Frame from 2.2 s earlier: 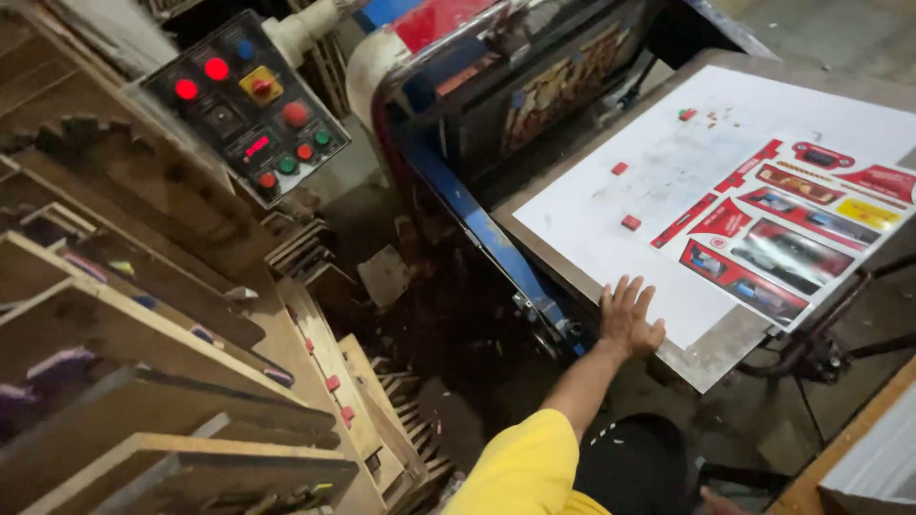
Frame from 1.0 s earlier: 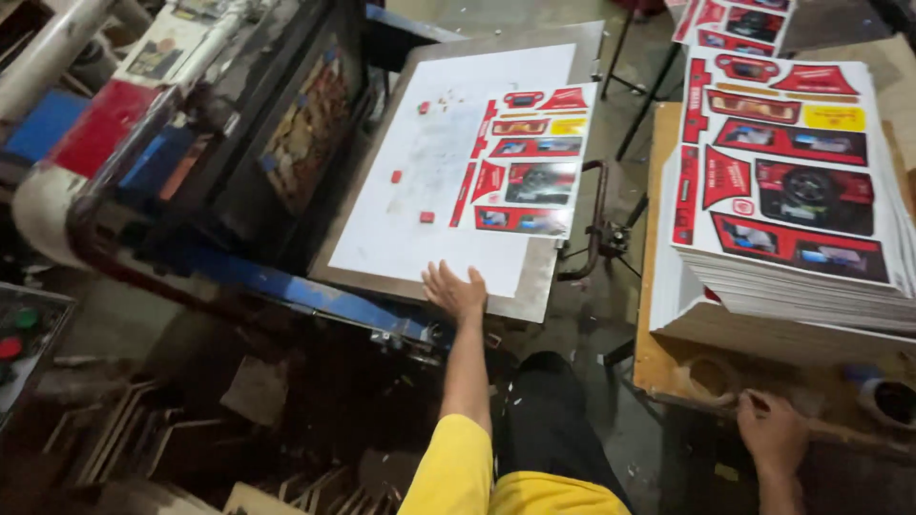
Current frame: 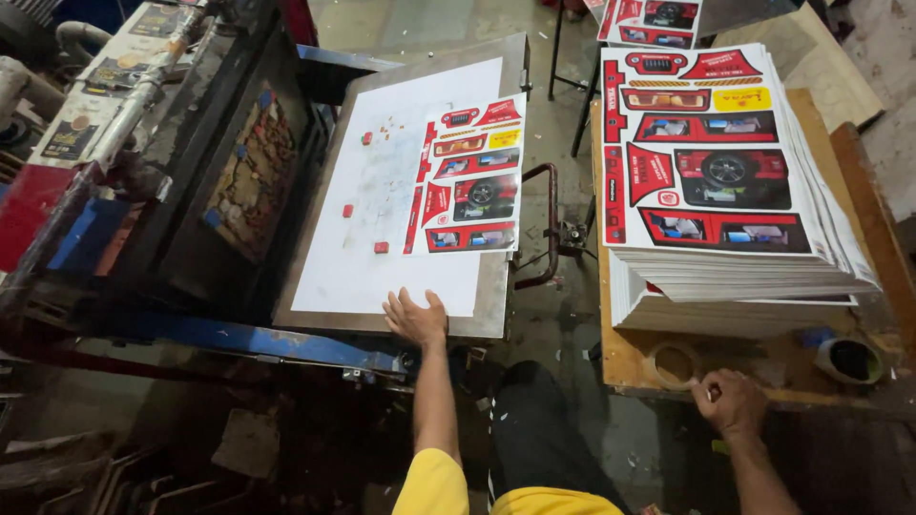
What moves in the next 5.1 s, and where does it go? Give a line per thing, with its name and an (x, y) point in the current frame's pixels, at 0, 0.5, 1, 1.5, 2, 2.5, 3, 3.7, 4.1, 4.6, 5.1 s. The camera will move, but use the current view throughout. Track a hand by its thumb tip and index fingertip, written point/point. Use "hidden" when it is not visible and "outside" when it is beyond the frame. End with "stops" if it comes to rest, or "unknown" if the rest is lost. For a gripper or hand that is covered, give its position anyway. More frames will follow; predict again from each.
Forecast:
small white strip: (713, 392) hidden hidden hidden (685, 457) (668, 479) (663, 485) (658, 493) (648, 487) hidden hidden
right hand: (693, 379)/(706, 387) (711, 379)/(714, 383) (699, 390)/(702, 378) (716, 401)/(723, 394) (688, 457)/(688, 445) (665, 473)/(670, 475) (662, 498)/(663, 499) (656, 494)/(658, 482) (648, 486)/(655, 492) stops

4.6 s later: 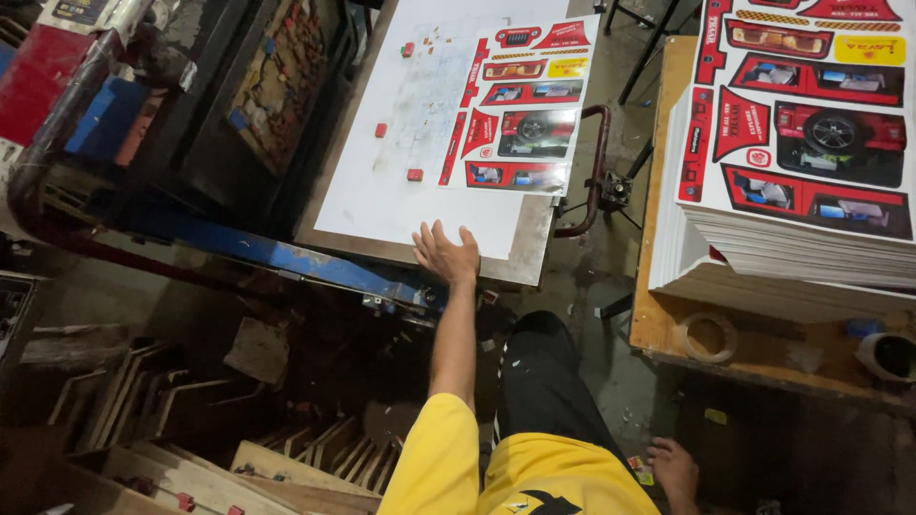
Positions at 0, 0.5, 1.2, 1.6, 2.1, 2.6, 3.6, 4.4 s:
right hand: (655, 454)/(654, 441) (652, 450)/(652, 446) (647, 451)/(650, 445) (657, 447)/(656, 436) (652, 435)/(655, 440) (648, 440)/(645, 444) (645, 433)/(643, 447) (639, 446)/(640, 445)

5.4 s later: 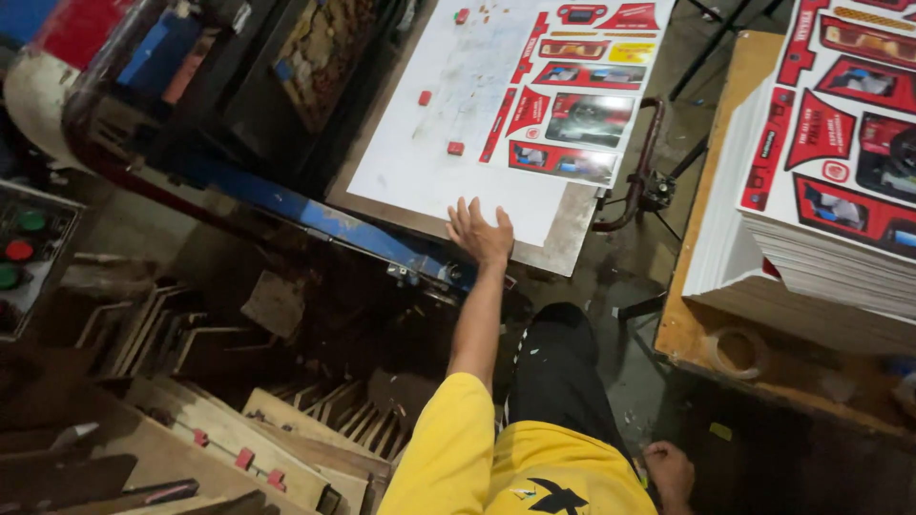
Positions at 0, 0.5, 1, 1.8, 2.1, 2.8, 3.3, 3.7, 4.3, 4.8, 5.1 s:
right hand: (643, 447)/(649, 450) (647, 446)/(650, 443) (644, 444)/(649, 445) (639, 453)/(636, 447) (638, 446)/(637, 451) (635, 450)/(642, 460) (631, 449)/(635, 452) stops

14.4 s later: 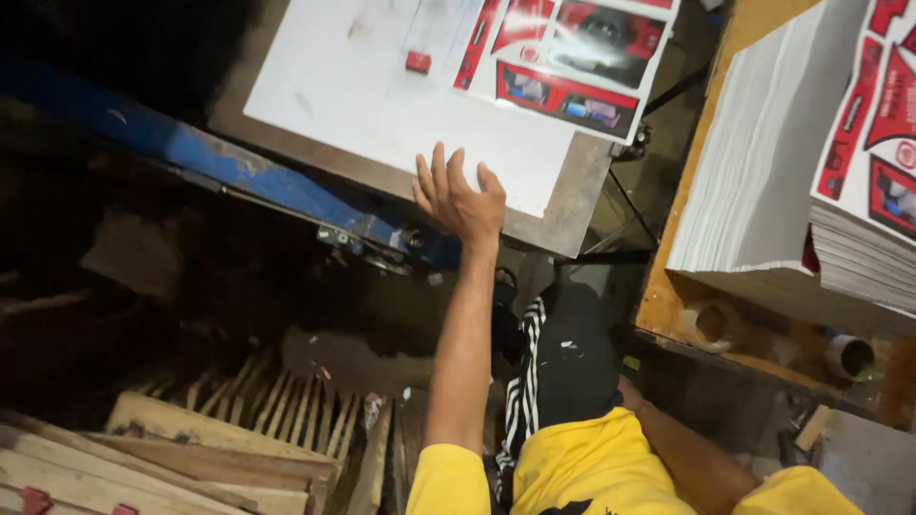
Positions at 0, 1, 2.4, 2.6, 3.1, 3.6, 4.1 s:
left hand: (481, 167)/(461, 150) (468, 161)/(402, 182) (447, 165)/(397, 212) stops
right hand: (607, 389)/(612, 390) (630, 342)/(626, 343) (774, 350)/(751, 350) (766, 352)/(747, 352) (769, 352)/(749, 352) (778, 355)/(762, 340) (776, 354)/(755, 350)

